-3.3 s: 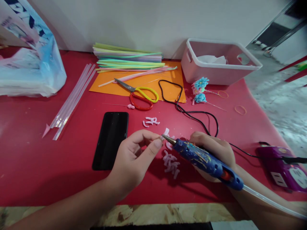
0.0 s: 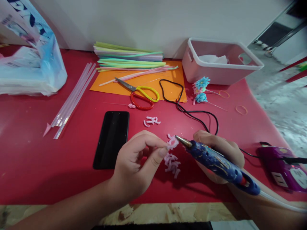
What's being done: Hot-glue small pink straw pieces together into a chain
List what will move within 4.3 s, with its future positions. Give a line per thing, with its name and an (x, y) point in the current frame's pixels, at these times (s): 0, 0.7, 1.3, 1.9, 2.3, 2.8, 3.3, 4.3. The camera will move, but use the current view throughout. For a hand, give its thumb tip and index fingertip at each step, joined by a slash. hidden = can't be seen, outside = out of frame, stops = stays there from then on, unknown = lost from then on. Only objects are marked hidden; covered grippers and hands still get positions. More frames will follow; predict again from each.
blue hot glue gun: (219, 165) (217, 167) (217, 166) (219, 161) (219, 161) (214, 167) (208, 167) (211, 167)
small pink straw piece: (172, 144) (171, 143) (170, 143) (172, 143) (170, 140) (170, 141) (168, 137) (169, 137)
left hand: (163, 149)/(166, 153) (165, 147)/(167, 149) (165, 147)/(166, 150) (166, 147)/(167, 151) (164, 145)/(164, 149) (164, 146)/(163, 153) (164, 144)/(161, 151) (162, 142)/(165, 145)
right hand: (194, 152)/(197, 153) (195, 155)/(198, 155) (193, 154)/(197, 155) (194, 153)/(198, 153) (194, 152)/(199, 152) (197, 153)/(195, 154) (193, 154)/(191, 154) (196, 152)/(194, 154)

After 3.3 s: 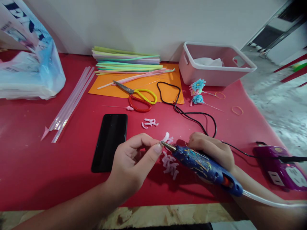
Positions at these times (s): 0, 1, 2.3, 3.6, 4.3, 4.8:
blue hot glue gun: (205, 168) (207, 168) (209, 170) (211, 169) stops
left hand: (161, 146)/(158, 153) (159, 144)/(162, 147) (163, 146)/(163, 150) (158, 143)/(159, 147) (159, 145)/(160, 148) (159, 146)/(160, 151)
right hand: (190, 155)/(188, 155) (193, 153)/(192, 155) (195, 156)/(192, 156) (196, 158)/(192, 155) (195, 154)/(194, 156) (194, 153)/(193, 155)

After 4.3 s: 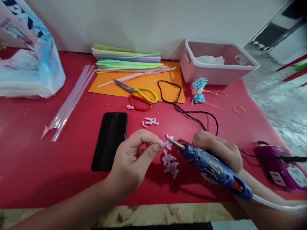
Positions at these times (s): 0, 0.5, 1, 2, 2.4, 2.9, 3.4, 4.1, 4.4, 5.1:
blue hot glue gun: (213, 168) (213, 167) (213, 167) (217, 129) (216, 131) (212, 132) (214, 129) (200, 154) (197, 156) (196, 157)
small pink straw piece: (166, 143) (165, 143) (166, 145) (177, 152) (178, 156) (180, 160) (182, 159) (161, 129) (162, 132) (162, 132)
left hand: (160, 144)/(161, 147) (159, 145)/(161, 150) (160, 146)/(161, 150) (167, 153)/(170, 157) (168, 157)/(174, 156) (179, 162)/(174, 163) (178, 163)/(173, 165) (165, 137)/(155, 139) (166, 140)/(158, 142) (166, 140)/(157, 143)
right hand: (196, 153)/(195, 155) (194, 153)/(194, 154) (194, 152)/(195, 154) (187, 147)/(191, 138) (184, 150)/(188, 146) (184, 155)/(187, 147) (185, 149)/(187, 144) (187, 145)/(188, 145) (189, 149)/(186, 147) (188, 151)/(185, 147)

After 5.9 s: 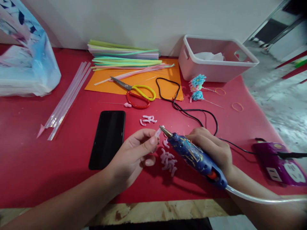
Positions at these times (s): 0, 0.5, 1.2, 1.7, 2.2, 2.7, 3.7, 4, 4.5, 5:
blue hot glue gun: (195, 158) (195, 157) (197, 157) (198, 157) (197, 157) (195, 157) (194, 155) (195, 156) (197, 158) (202, 157)
left hand: (163, 138)/(156, 141) (163, 138)/(156, 141) (161, 135)/(153, 139) (161, 136)/(152, 139) (153, 132)/(148, 140) (151, 135)/(150, 143) (152, 137)/(151, 145) (153, 137)/(152, 144) (154, 137)/(155, 143) (160, 134)/(152, 138)

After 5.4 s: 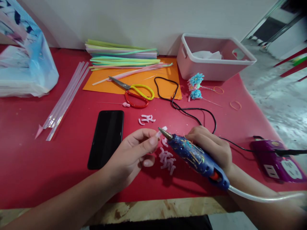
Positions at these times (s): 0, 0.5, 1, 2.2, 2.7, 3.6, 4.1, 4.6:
blue hot glue gun: (196, 159) (213, 130) (209, 131) (200, 122) (185, 124) (209, 133) (210, 126) (212, 125)
small pink straw piece: (161, 132) (172, 146) (177, 157) (149, 125) (145, 127) (139, 129) stops
small pink straw piece: (164, 142) (164, 142) (164, 142) (164, 142) (163, 143) (164, 146) (173, 155) (172, 152)
left hand: (162, 138)/(154, 143) (170, 148)/(164, 152) (171, 157)/(168, 160) (144, 127)/(146, 129) (147, 133)/(149, 130) (168, 143)/(158, 144) (184, 157)/(169, 157) (173, 146)/(166, 147)
right hand: (188, 145)/(182, 147) (182, 140)/(182, 145) (179, 159)/(186, 145) (177, 130)/(179, 128) (170, 136)/(176, 130) (172, 142)/(182, 138) (177, 149)/(187, 139) (178, 150)/(189, 138)

